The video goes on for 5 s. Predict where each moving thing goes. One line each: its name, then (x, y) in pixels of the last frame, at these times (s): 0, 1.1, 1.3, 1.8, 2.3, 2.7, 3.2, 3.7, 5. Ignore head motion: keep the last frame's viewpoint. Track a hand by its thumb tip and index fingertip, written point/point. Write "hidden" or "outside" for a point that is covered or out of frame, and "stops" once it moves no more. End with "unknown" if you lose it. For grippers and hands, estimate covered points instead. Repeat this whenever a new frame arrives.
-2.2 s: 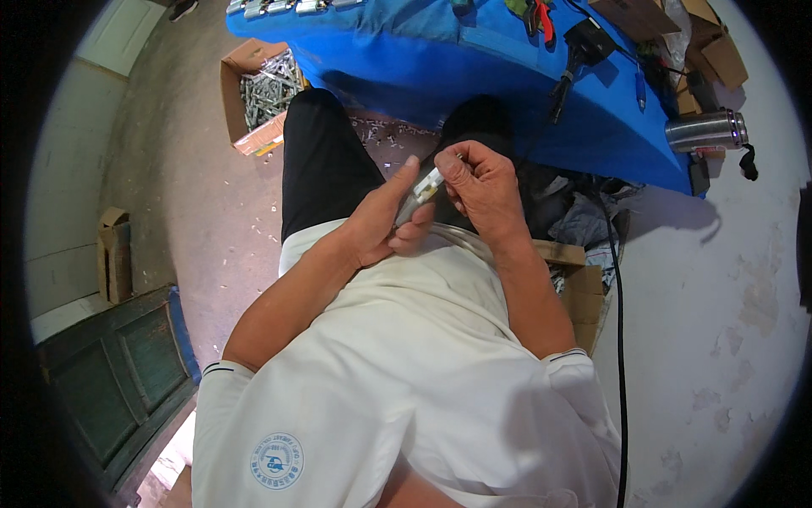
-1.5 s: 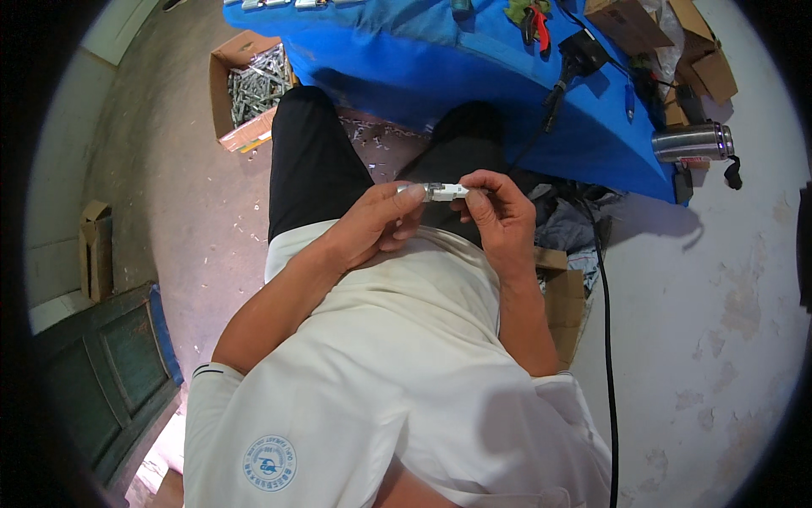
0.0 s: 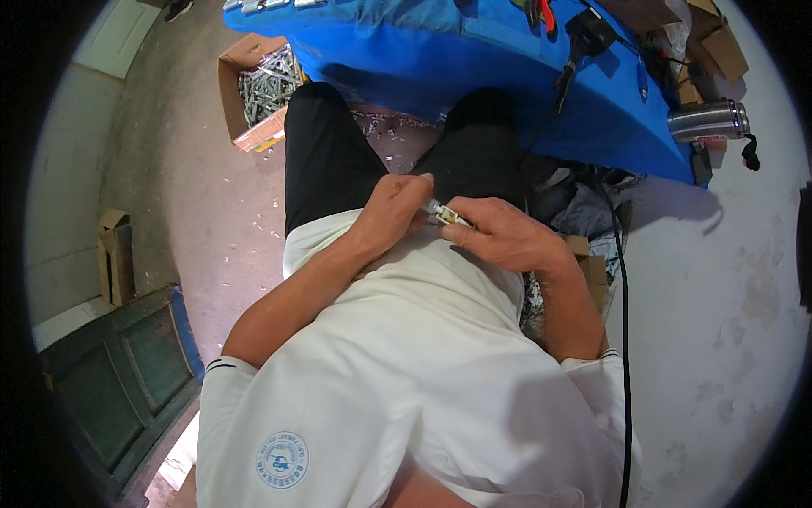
silver metal cylinder part with prongs: (434, 208) (425, 211) (425, 203) (431, 217) (451, 223) (449, 237) (448, 258) (454, 239) (452, 240)
small white and brass end piece: (452, 217) (439, 225) (441, 213) (456, 224) (469, 224) (468, 239) (468, 261) (470, 239) hidden
left hand: (429, 177)/(424, 212) (422, 175)/(420, 209) (423, 167)/(421, 204) (440, 225)/(413, 227) (456, 242)/(443, 232) (448, 249)/(434, 241) (446, 273)/(439, 263) (464, 252)/(443, 243) (453, 250)/(442, 247)
right hand: (450, 234)/(457, 235) (420, 230)/(441, 232) (434, 221)/(452, 217) (467, 238)/(481, 236) (473, 242)/(483, 235) (472, 246)/(478, 243) (465, 267)/(475, 266) (479, 242)/(482, 237) (477, 232)/(479, 230)

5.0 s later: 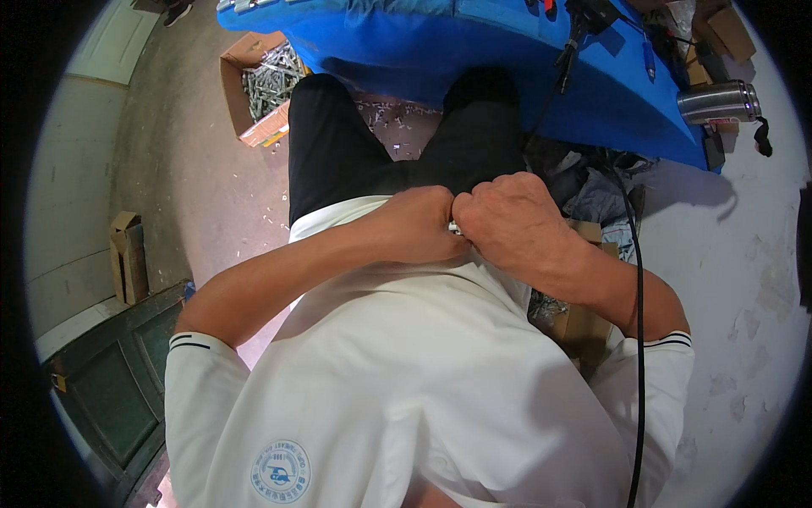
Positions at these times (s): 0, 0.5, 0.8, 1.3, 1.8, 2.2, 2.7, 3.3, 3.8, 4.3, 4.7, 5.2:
silver metal cylinder part with prongs: (453, 227) (455, 252) (448, 268) (438, 274) (448, 248) (425, 208) (428, 197) (438, 202) (444, 204) (428, 169) (396, 117) (392, 111)
red and black pliers: (544, 6) (544, 6) (544, 6) (544, 6) (544, 6) (544, 6) (544, 6) (544, 6) (544, 6) (544, 6) outside outside
small white and brass end piece: hidden (470, 249) (466, 266) (462, 271) (465, 248) (443, 202) (537, 192) hidden hidden hidden hidden hidden
left hand: (454, 238)/(444, 235) (459, 267)/(440, 262) (452, 283)/(431, 278) (443, 296)/(428, 288) (461, 268)/(446, 274) (448, 226)/(432, 243) (461, 214)/(431, 226) (469, 211)/(454, 226) (470, 210)/(458, 224) (456, 174)/(445, 195) (430, 117)/(416, 132) (421, 108)/(408, 129)
right hand: (478, 218)/(481, 216) (474, 246)/(487, 240) (461, 266)/(477, 260) (453, 278)/(462, 269) (466, 231)/(475, 247) (455, 188)/(455, 209) (558, 172)/(528, 199) (521, 213)/(518, 206) (461, 196)/(461, 192) (472, 128)/(470, 134) outside outside

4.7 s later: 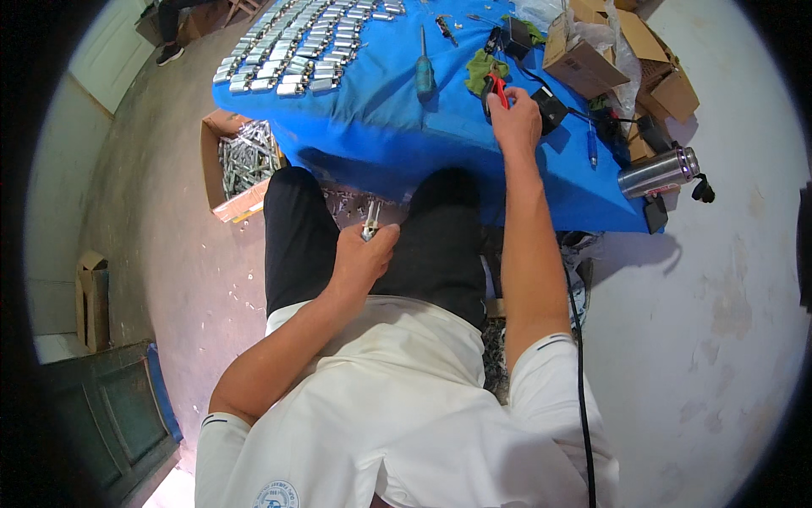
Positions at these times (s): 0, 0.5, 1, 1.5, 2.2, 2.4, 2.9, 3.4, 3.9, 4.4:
silver metal cylinder part with prongs: (369, 227) (365, 221) (375, 236) (387, 250) (392, 254) (395, 254) (395, 256) (388, 254) (385, 251) (383, 247)
red and black pliers: (499, 93) (506, 86) (477, 253) (449, 287) (434, 290) (433, 286) (436, 282) (434, 280) (432, 278) (428, 276)
left hand: (397, 228)/(386, 242) (390, 219)/(378, 238) (398, 234)/(391, 256) (405, 246)/(397, 264) (399, 249)/(391, 251) (397, 256)/(391, 250) (397, 259)/(393, 253) (401, 249)/(391, 256) (399, 253)/(391, 255) (394, 251)/(394, 248)
right hand: (490, 96)/(506, 97) (515, 90)/(511, 101) (489, 293)/(438, 256) (457, 323)/(450, 284) (441, 327)/(454, 279) (439, 323)/(450, 280) (448, 315)/(457, 271) unknown

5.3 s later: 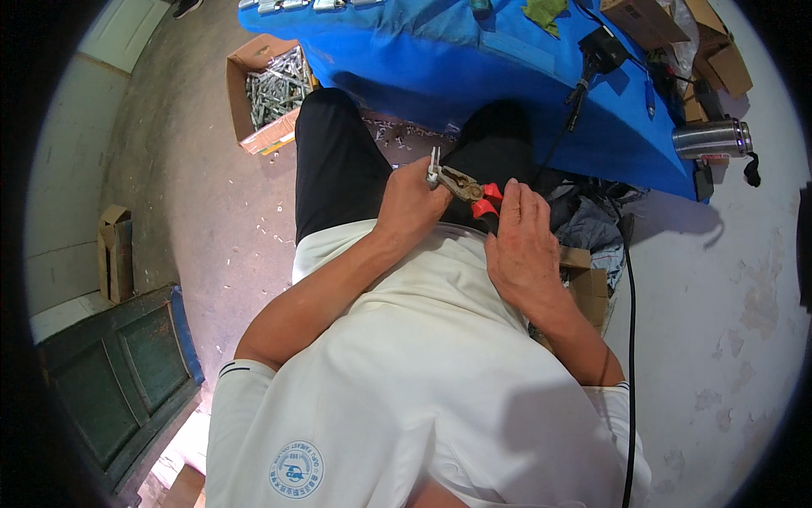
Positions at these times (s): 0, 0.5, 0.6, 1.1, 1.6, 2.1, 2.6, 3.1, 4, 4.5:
silver metal cylinder part with prongs: (434, 173) (429, 175) (430, 173) (429, 177) (431, 178) (433, 178) (429, 181) (425, 180) (415, 172) (416, 173)
red and black pliers: (486, 201) (485, 191) (486, 189) (489, 195) (486, 194) (484, 191) (475, 195) (469, 200) (483, 192) (469, 187)
left hand: (449, 179)/(447, 175) (441, 181)/(438, 173) (440, 185)/(433, 178) (444, 188)/(433, 187) (445, 189)/(435, 188) (445, 190)/(429, 190) (438, 192)/(422, 192) (436, 193)/(427, 189) (431, 177)/(423, 183) (427, 183)/(425, 177)
right hand: (495, 235)/(517, 180) (511, 210)/(515, 168) (512, 208)/(515, 166) (511, 216)/(518, 173) (510, 211)/(515, 171) (508, 206)/(511, 167) (490, 218)/(496, 188) (479, 229)/(489, 201) (495, 216)/(502, 177) (487, 201)/(493, 165)

